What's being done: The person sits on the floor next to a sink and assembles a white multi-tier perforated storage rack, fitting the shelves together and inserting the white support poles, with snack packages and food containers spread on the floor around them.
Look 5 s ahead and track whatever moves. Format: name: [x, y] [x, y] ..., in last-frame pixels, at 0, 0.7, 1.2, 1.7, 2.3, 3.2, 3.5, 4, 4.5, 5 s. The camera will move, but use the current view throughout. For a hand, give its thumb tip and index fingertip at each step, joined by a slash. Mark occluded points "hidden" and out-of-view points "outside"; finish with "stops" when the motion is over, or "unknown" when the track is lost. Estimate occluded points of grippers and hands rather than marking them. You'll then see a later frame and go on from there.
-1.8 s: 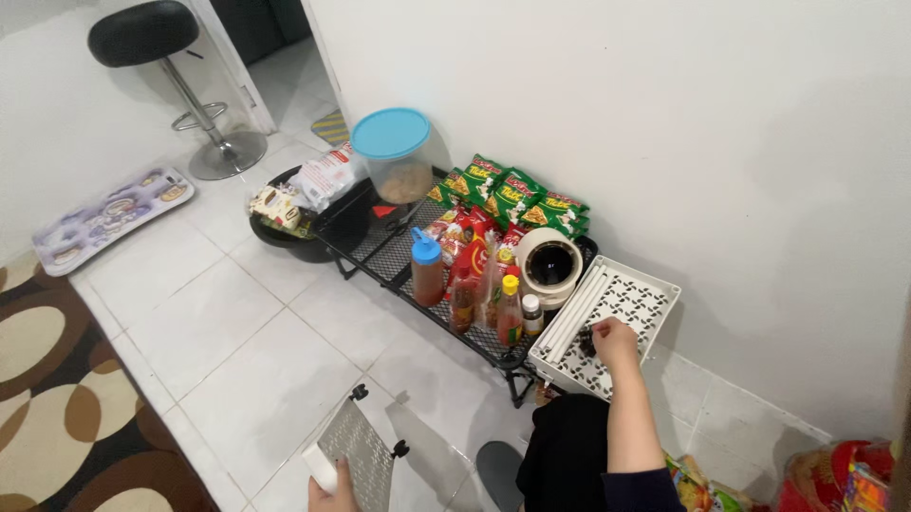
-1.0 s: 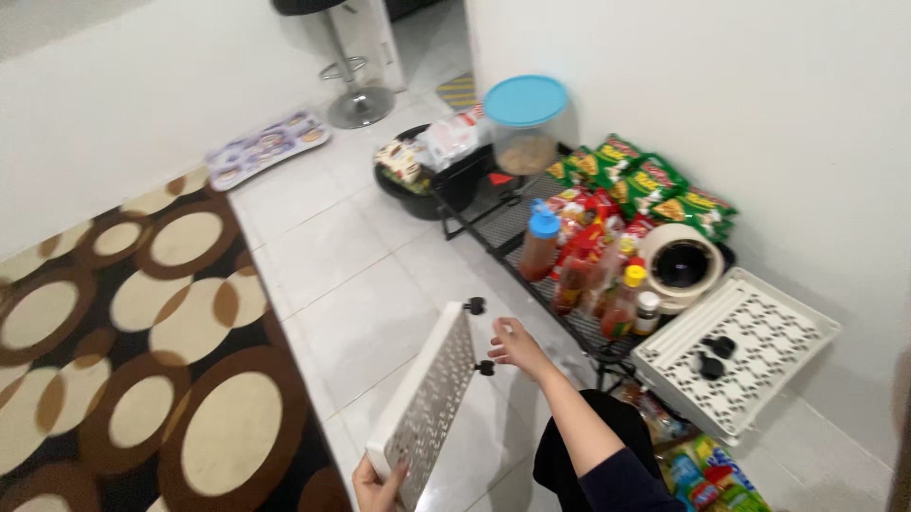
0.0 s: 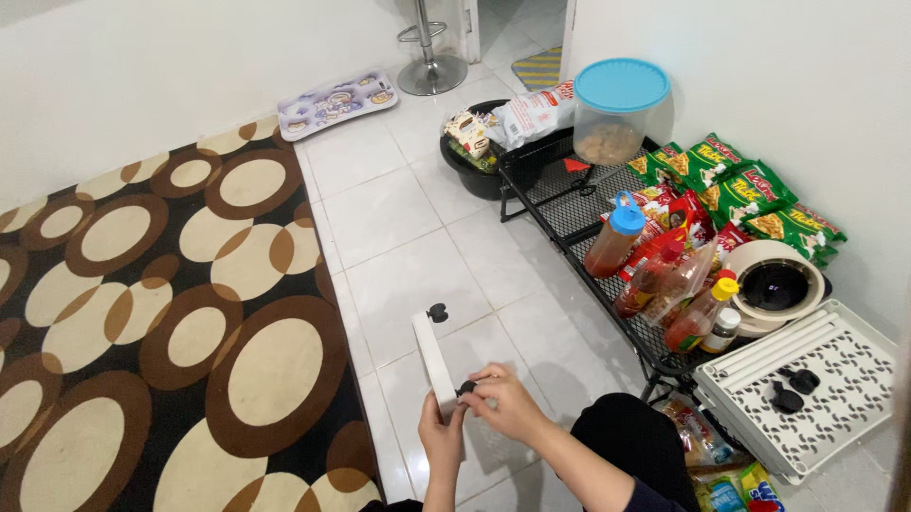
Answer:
white perforated shelf tray: [438, 375] [441, 377] [436, 399] [462, 389] [479, 370] [471, 373] [465, 374] [469, 376] [474, 379] [457, 364]
black caster wheel: [465, 390] [471, 392] [518, 355] [775, 395] [772, 380] stops
black caster wheel: [437, 313] [439, 319] [421, 323] [470, 314] [519, 323] [496, 317] [495, 315] [502, 322] [507, 333] [584, 324]
left hand: [461, 404]/[447, 387] [469, 410]/[450, 389] [442, 410]/[429, 402] [456, 396]/[443, 388] [482, 417]/[468, 395] [470, 414]/[459, 389] [472, 415]/[460, 390] [473, 418]/[464, 392] [474, 420]/[463, 394] [457, 404]/[438, 382]
right hand: [465, 404]/[475, 410] [472, 400]/[467, 386] [514, 365]/[506, 346] [759, 397]/[786, 383] [530, 313]/[516, 323] [516, 312]/[493, 320] [520, 310]/[494, 328] [520, 313]/[500, 339] [499, 329]/[495, 331] [571, 330]/[572, 319]

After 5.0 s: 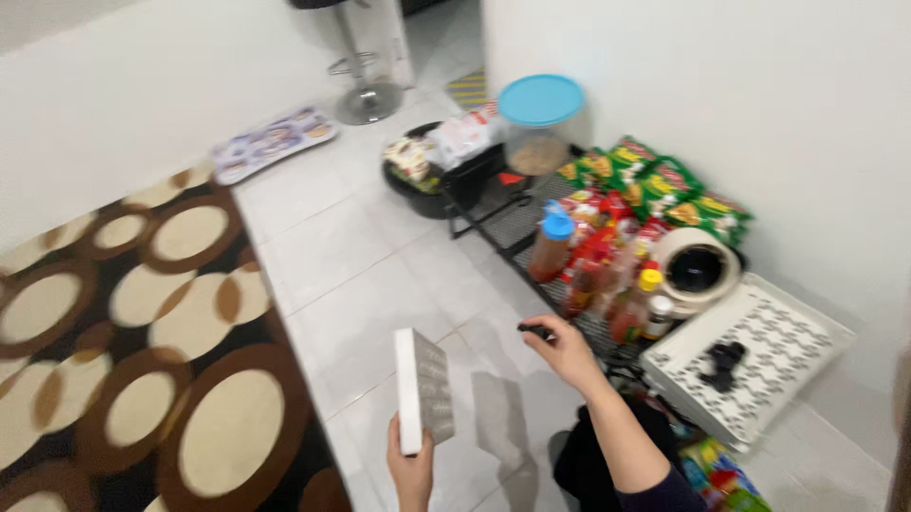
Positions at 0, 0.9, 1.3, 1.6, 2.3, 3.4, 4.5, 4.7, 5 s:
white perforated shelf tray: [423, 390] [493, 384] [459, 398] [552, 388] [783, 369] [740, 360] stops
black caster wheel: [537, 331] [765, 398] stops
left hand: [428, 431]/[406, 412] [522, 465]/[528, 426] [473, 491]/[473, 478] [486, 482]/[470, 433] [698, 370]/[710, 345] [812, 471]/[795, 388] outside outside outside
right hand: [528, 339]/[527, 327] [675, 373]/[662, 364] [536, 422]/[525, 381] [644, 429]/[630, 389] [835, 434]/[847, 421] [877, 498]/outside outside outside outside

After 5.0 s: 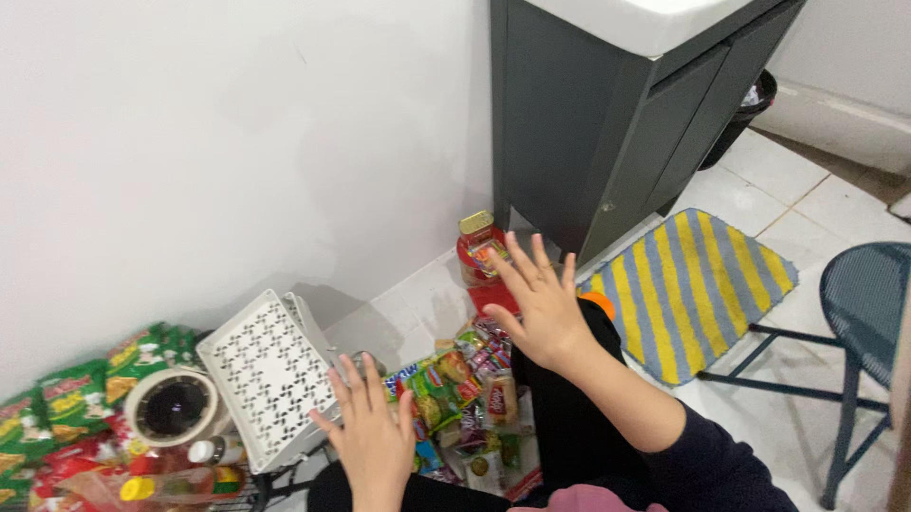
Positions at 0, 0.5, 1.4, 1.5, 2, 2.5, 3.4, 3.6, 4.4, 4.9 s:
white perforated shelf tray: [269, 377] [269, 377] [269, 377] [269, 377] [269, 377] [269, 377] [412, 288] [423, 290] [457, 314] [461, 355]
left hand: [406, 390]/[363, 356] [433, 340]/[399, 315] [438, 374]/[408, 347] [426, 379]/[399, 353] [398, 337]/[364, 313] [349, 359]/[304, 345] [421, 350]/[401, 327] [410, 344]/[396, 326] [419, 365]/[416, 345] [425, 371]/[419, 364]
right hand: [487, 308]/[494, 253] [497, 285]/[498, 247] [461, 330]/[455, 291] [459, 330]/[453, 293] [451, 305]/[444, 268] [445, 287]/[441, 251] [446, 278]/[453, 249] [457, 266]/[459, 264] [483, 263]/[482, 265] [462, 295]/[466, 304]

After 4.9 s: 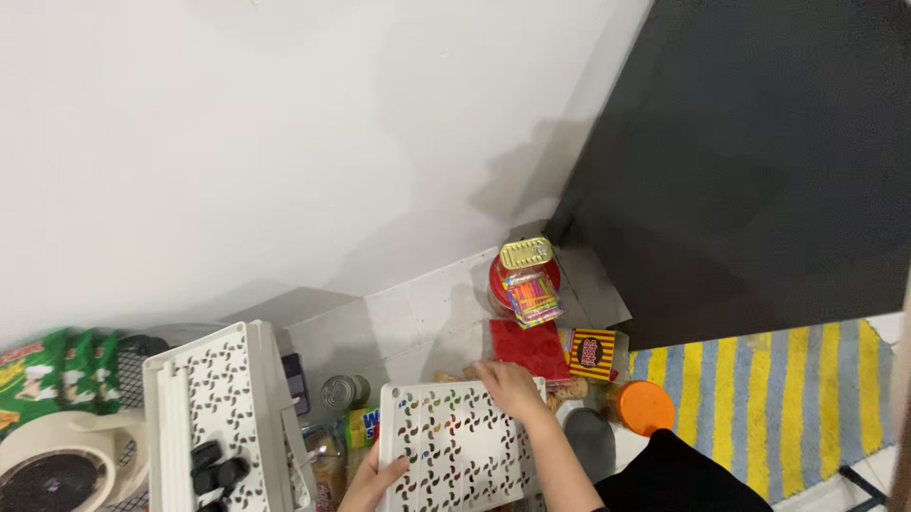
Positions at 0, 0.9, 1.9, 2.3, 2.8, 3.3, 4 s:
white perforated shelf tray: [458, 445] [461, 447] [457, 448] [454, 447] [428, 457] [409, 477] [407, 454]
black caster wheel: [233, 469] [233, 469] [233, 469] [233, 469] [233, 469] [215, 468] [446, 414]
left hand: [407, 458]/[404, 428] [410, 469]/[409, 446] [407, 473]/[404, 449] [406, 477]/[404, 450] [382, 489]/[380, 460] [348, 511]/[349, 480] [376, 473]/[378, 445]
right hand: [478, 366]/[481, 370] [479, 364]/[485, 378] [473, 362]/[480, 378] [471, 361]/[477, 376] [373, 395]/[374, 382] [224, 485]/[197, 475] [443, 438]/[442, 408]

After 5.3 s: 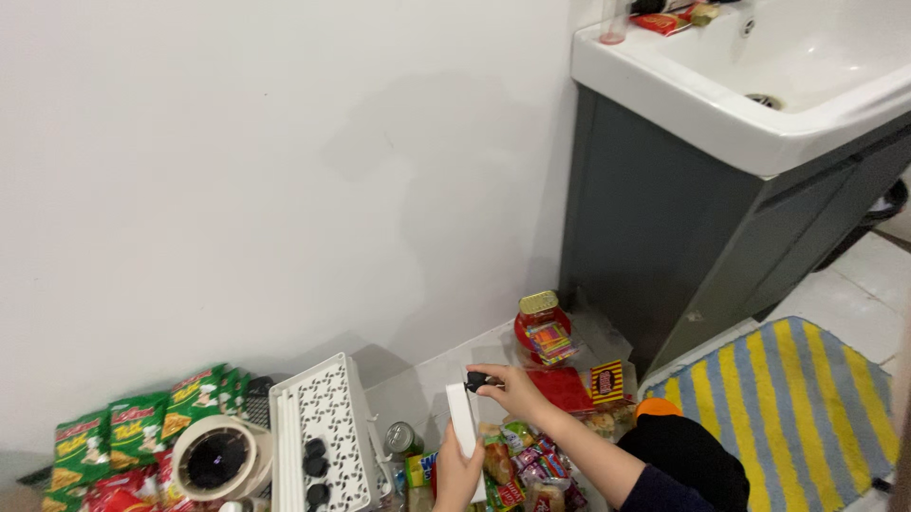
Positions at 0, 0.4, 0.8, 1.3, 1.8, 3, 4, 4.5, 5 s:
white perforated shelf tray: [464, 431] [430, 437] [419, 433] [408, 429] [411, 396] [412, 402] [417, 420] [412, 404] [485, 401]
black caster wheel: [315, 465] [315, 465] [315, 465] [315, 465] [315, 465] [315, 465] [310, 462] [444, 395] [528, 364]
black caster wheel: [477, 380] [428, 382] [406, 388] [393, 384] [379, 356] [397, 354] [398, 381] [395, 376] [534, 496]
black caster wheel: [317, 495] [317, 495] [312, 491] [320, 484] [459, 406] [453, 431] [457, 462] [452, 461] [449, 433]
left hand: [481, 439]/[463, 414] [437, 435]/[427, 425] [426, 425]/[404, 419] [401, 421]/[399, 411] [381, 400]/[394, 391] [395, 402]/[407, 397] [389, 422]/[395, 412] [395, 424]/[397, 411] [498, 492]/[498, 488]
right hand: [478, 391]/[467, 367] [428, 396]/[427, 371] [318, 507]/[297, 494] [318, 501]/[306, 479] [456, 422]/[451, 394] [448, 436]/[442, 417] [298, 474]/[286, 464] [437, 410]/[430, 388] [498, 363]/[504, 361]

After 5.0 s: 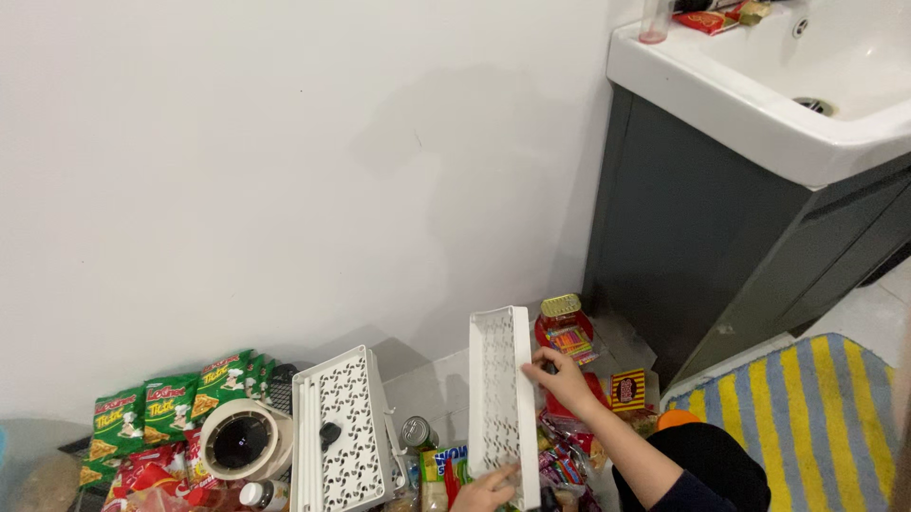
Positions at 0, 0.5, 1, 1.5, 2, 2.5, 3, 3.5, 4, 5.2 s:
white perforated shelf tray: [503, 402] [457, 379] [442, 408] [444, 404] [448, 402] [426, 403] [431, 420] [434, 403] [478, 424] [478, 430]
black caster wheel: [548, 367] [519, 425] [482, 439] [473, 439] [464, 441] [456, 435] [434, 449] [441, 451] [486, 492] [506, 485]
black caster wheel: [548, 501] hidden hidden hidden hidden [496, 438] [500, 436] hidden hidden hidden
black caster wheel: [460, 430] [461, 404] [461, 380] [466, 366] [474, 374] [452, 381] [453, 382] [461, 354] hidden [480, 349]
black caster wheel: [329, 434] [329, 434] [329, 434] [329, 434] [329, 434] [329, 434] [325, 435] [464, 401] [492, 378] [494, 369]
left hand: [512, 493]/[512, 490] [477, 460]/[459, 417] [450, 437]/[442, 414] [446, 439]/[437, 414] [445, 436]/[438, 413] [437, 428]/[422, 413] [414, 440]/[400, 421] [425, 441]/[410, 416] [476, 467]/[467, 434] [497, 473]/[481, 443]
right hand: [517, 365]/[524, 364] [502, 433]/[504, 408] [484, 455]/[473, 434] [480, 448]/[456, 424] [473, 450]/[450, 422] [345, 449]/[329, 427] [323, 445]/[314, 433] [466, 410]/[467, 389] [496, 389]/[493, 366] [513, 367]/[495, 398]

